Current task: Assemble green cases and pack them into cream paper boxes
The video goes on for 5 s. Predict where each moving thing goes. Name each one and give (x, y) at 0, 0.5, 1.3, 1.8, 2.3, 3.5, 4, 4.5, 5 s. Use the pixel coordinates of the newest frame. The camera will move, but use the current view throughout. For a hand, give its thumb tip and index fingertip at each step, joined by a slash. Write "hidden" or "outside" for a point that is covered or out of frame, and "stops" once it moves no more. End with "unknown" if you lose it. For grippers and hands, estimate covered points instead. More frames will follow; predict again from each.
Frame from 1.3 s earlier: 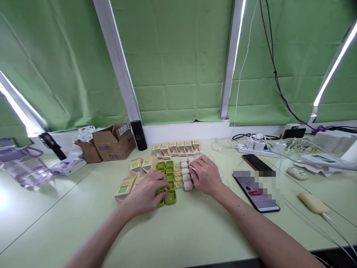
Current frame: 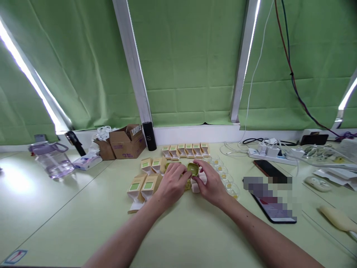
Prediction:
green plastic case shell: (193, 169) (195, 168) (191, 171) (191, 169) (191, 170) (183, 168) (179, 164) stops
left hand: (187, 175)/(191, 177) (185, 175)/(186, 164) (187, 177)/(188, 166) (185, 174)/(187, 166) (188, 172)/(191, 170) (182, 174)/(184, 162) (180, 171)/(177, 158) (180, 171)/(177, 158) (181, 172)/(179, 160)
right hand: (195, 176)/(193, 162) (198, 173)/(197, 162) (196, 177)/(196, 164) (196, 173)/(196, 167) (195, 176)/(194, 164) (195, 175)/(193, 173) (193, 194)/(190, 196) (194, 192)/(189, 195) (197, 176)/(191, 175)

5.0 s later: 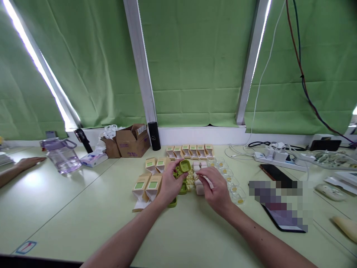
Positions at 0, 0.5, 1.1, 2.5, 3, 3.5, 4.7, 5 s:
green plastic case shell: (185, 165) (189, 170) (191, 172) (195, 179) (195, 179) (195, 179) (196, 173) (197, 174)
small yellow plastic insert: (196, 175) (206, 170) (201, 171) hidden hidden hidden hidden hidden
left hand: (185, 173)/(184, 160) (189, 177)/(189, 164) (190, 178)/(191, 164) (190, 184)/(197, 172) (190, 185)/(198, 172) (191, 184)/(198, 172) (190, 174)/(191, 172) (193, 174)/(192, 173)
right hand: (202, 177)/(195, 176) (206, 165)/(206, 173) (203, 172)/(201, 170) (202, 177)/(197, 180) (201, 178)/(197, 183) (201, 179)/(196, 181) (203, 179)/(198, 166) (203, 179)/(198, 167)

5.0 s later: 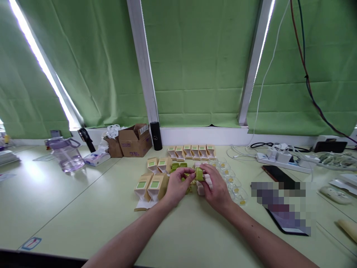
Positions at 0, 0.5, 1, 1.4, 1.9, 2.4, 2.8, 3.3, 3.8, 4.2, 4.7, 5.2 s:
left hand: (195, 174)/(194, 173) (195, 174)/(194, 175) (196, 174)/(193, 176) (196, 173)/(193, 176) (196, 173)/(193, 176) (195, 172)/(192, 175) (194, 171)/(193, 173) (196, 182)/(197, 166) (194, 180)/(197, 168) stops
right hand: (205, 179)/(200, 167) (205, 180)/(199, 168) (204, 179)/(198, 169) (205, 179)/(199, 168) (204, 178)/(200, 168) (205, 181)/(201, 167) (204, 180)/(201, 166) (205, 181)/(200, 173) (204, 183)/(195, 174) stops

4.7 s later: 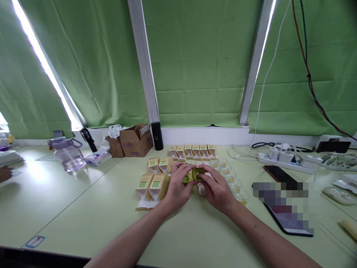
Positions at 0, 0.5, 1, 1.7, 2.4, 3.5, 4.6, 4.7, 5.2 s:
green plastic case shell: (198, 174) (198, 173) (198, 172) (197, 176) (197, 174) (186, 168) stops
small yellow plastic insert: hidden hidden hidden hidden (195, 174) (186, 169) (185, 168) (185, 168) hidden
pinkish-white rounded case body: hidden hidden hidden hidden hidden hidden (206, 170) (208, 168) (203, 158)
left hand: (195, 179)/(197, 168) (195, 178)/(197, 168) (196, 178)/(196, 166) (194, 173)/(192, 177) (197, 182)/(199, 166) (192, 176)/(183, 163) stops
right hand: (205, 181)/(196, 175) (205, 181)/(195, 175) (204, 180)/(196, 170) (205, 181)/(196, 170) (202, 181)/(199, 166) (207, 180)/(204, 179) (209, 170)/(207, 171) (211, 168)/(209, 169) (205, 160)/(206, 156)

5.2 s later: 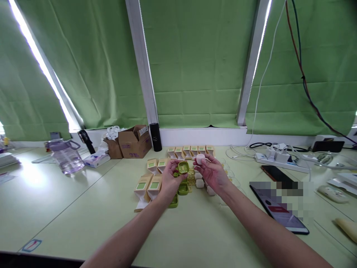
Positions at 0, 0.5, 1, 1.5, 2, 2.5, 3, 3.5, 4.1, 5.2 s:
green plastic case shell: (184, 167) (183, 168) (183, 166) (189, 166) (189, 169) (190, 170) (191, 171) (192, 170) (188, 164) (189, 169)
pinkish-white rounded case body: (201, 159) (200, 168) (198, 167) (199, 165) (197, 169) (198, 170) (198, 171) (197, 169) (193, 167) (194, 173)
left hand: (190, 174)/(181, 164) (189, 174)/(180, 164) (188, 173)/(181, 162) (189, 173)/(189, 160) (190, 175)/(191, 164) (191, 176)/(191, 165) (191, 177)/(193, 166) (192, 176)/(193, 163) (189, 171)/(189, 160) (194, 173)/(194, 161)
right hand: (202, 161)/(204, 157) (197, 171)/(199, 163) (197, 170)/(197, 161) (200, 165)/(201, 161) (196, 170)/(197, 166) (196, 171)/(196, 167) (196, 171)/(194, 170) (195, 169)/(193, 168) (191, 172)/(191, 170) (197, 177)/(191, 167)

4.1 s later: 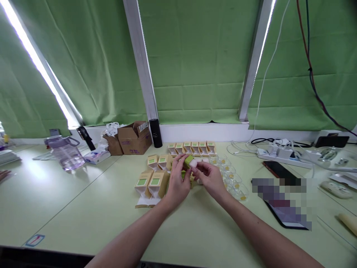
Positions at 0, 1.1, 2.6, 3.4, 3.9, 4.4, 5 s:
green plastic case shell: (189, 160) (190, 166) (190, 168) (192, 163) (198, 165) (194, 167) (188, 161)
left hand: (189, 168)/(189, 156) (195, 169)/(195, 158) (198, 170)/(197, 163) (194, 168)/(191, 158) (190, 171)/(196, 161) (189, 172)/(194, 159) (190, 162)/(191, 165)
right hand: (191, 168)/(191, 167) (198, 173)/(192, 163) (198, 174)/(192, 165) (200, 171)/(200, 160) (201, 164)/(199, 163) (202, 165)/(198, 167) (212, 156)/(210, 158)

